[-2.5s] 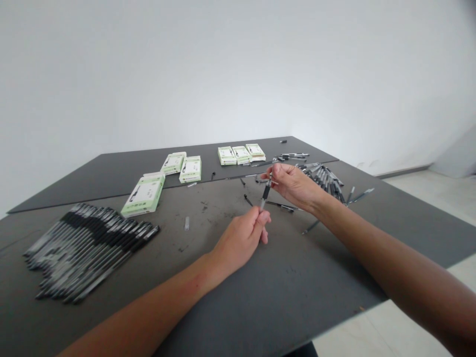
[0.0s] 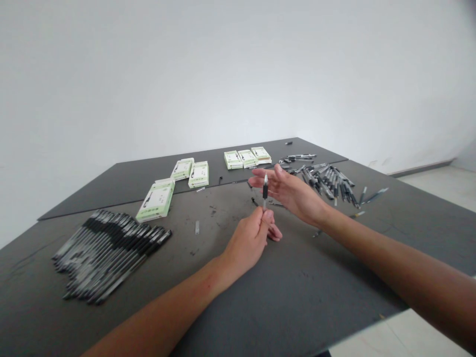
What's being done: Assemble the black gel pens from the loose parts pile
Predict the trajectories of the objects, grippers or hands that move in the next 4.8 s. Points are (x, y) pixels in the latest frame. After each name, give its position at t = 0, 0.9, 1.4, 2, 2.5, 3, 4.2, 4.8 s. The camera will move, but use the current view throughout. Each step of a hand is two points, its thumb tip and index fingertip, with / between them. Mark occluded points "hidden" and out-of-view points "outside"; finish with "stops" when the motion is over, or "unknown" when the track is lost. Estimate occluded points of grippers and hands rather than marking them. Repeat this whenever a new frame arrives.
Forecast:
right hand: (274, 170)/(254, 176) (267, 177)/(256, 184) (272, 171)/(251, 175) (263, 186)/(256, 186) (268, 177)/(258, 175) (276, 167)/(268, 160) (301, 174)/(293, 174) (305, 174)/(303, 173)

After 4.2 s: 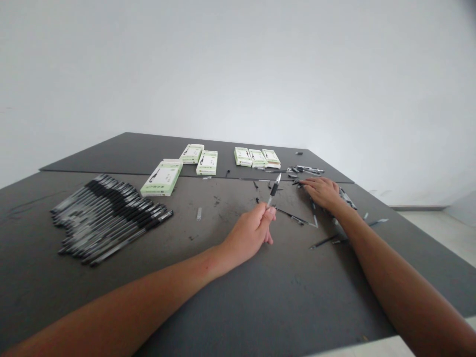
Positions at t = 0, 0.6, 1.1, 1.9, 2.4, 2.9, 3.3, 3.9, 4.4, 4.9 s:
black gel pen: (270, 200) (272, 202) (272, 201) (271, 200) (271, 201) (271, 201) (270, 201) (232, 222) (237, 233) (237, 234)
silver cone pen tip: (278, 178) (282, 180) (281, 179) (279, 179) (279, 179) (280, 179) (280, 177) (246, 194) (255, 207) hidden
clear pen cap with black clip: hidden hidden hidden hidden hidden (305, 174) (276, 164) (254, 187) (261, 196) (258, 204)
left hand: (274, 208)/(274, 223) (275, 211)/(275, 224) (275, 210)/(275, 224) (274, 209)/(273, 223) (274, 209)/(272, 223) (274, 209)/(273, 224) (273, 209)/(272, 224) (234, 234)/(235, 244) (237, 243)/(238, 258) (238, 244)/(241, 258)
right hand: (307, 186)/(299, 184) (311, 186)/(309, 185) (308, 183)/(305, 183) unknown

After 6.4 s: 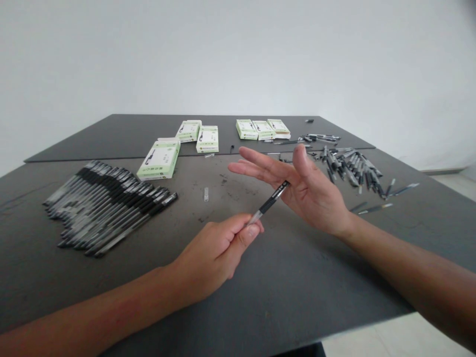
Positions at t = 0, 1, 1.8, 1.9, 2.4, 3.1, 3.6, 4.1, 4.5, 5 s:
black gel pen: (257, 216) (169, 220) (144, 232) (144, 231) (145, 230) stops
clear pen cap with black clip: (280, 189) (202, 197) (173, 204) (173, 204) (174, 202) stops
left hand: (258, 225)/(262, 238) (163, 237)/(166, 237) (148, 237)/(152, 222) (148, 237)/(152, 221) (219, 233)/(216, 222) (317, 245)/(305, 242) (316, 241)/(305, 242) stops

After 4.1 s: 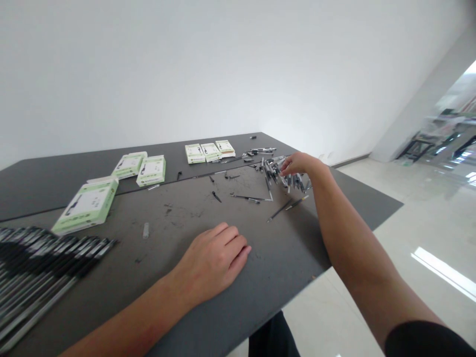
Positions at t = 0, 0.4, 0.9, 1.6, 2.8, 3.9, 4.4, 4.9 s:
clear pen barrel with black grip: hidden hidden (280, 182) (200, 212) (208, 220) (221, 227) stops
black ink refill: hidden hidden hidden hidden (272, 191) (211, 155) stops
left hand: (248, 248)/(244, 252) (248, 247)/(244, 252) (248, 248)/(244, 253) (202, 195)/(206, 210) (213, 201)/(210, 222) (228, 219)/(225, 234) stops
right hand: (282, 176)/(282, 173) (279, 182)/(280, 178) (279, 184)/(280, 182) (214, 210)/(215, 198) (264, 185)/(275, 185) (201, 160)/(211, 162) stops

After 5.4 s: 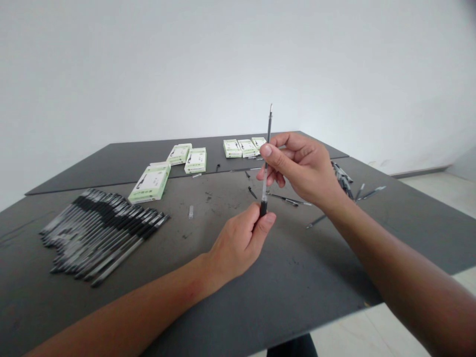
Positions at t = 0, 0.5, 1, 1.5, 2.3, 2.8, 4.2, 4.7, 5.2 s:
clear pen barrel with black grip: (263, 220) (262, 219) (262, 219) (260, 218) (264, 218) (267, 222) (268, 224) (261, 218) (255, 214)
black ink refill: (268, 149) (269, 147) (265, 151) (259, 203) (265, 213) (268, 217) (269, 219) (261, 213) (255, 209)
silver cone pen tip: hidden hidden hidden hidden hidden hidden (288, 169) (266, 160) (242, 184)
left hand: (271, 215)/(264, 228) (271, 215)/(264, 228) (271, 215)/(264, 228) (269, 212)/(262, 225) (272, 217)/(267, 228) (275, 219)/(270, 230) (276, 221)/(266, 233) (269, 210)/(263, 226) (261, 201)/(265, 209)
right hand: (266, 149)/(264, 153) (265, 151)/(265, 154) (262, 155)/(262, 157) (300, 127)/(276, 144) (309, 173)/(314, 174) (295, 172)/(296, 168) (289, 170)/(288, 172) (268, 157)/(267, 171) (243, 183)/(238, 181)

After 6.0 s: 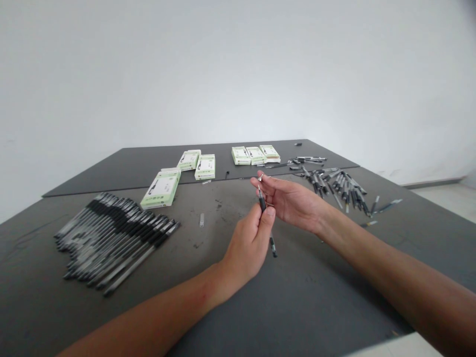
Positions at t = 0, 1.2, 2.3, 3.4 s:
silver cone pen tip: (260, 178) (259, 188) stops
right hand: (261, 177)/(258, 176) (259, 183)/(258, 188) (262, 176)/(244, 190) (258, 187)/(249, 192)

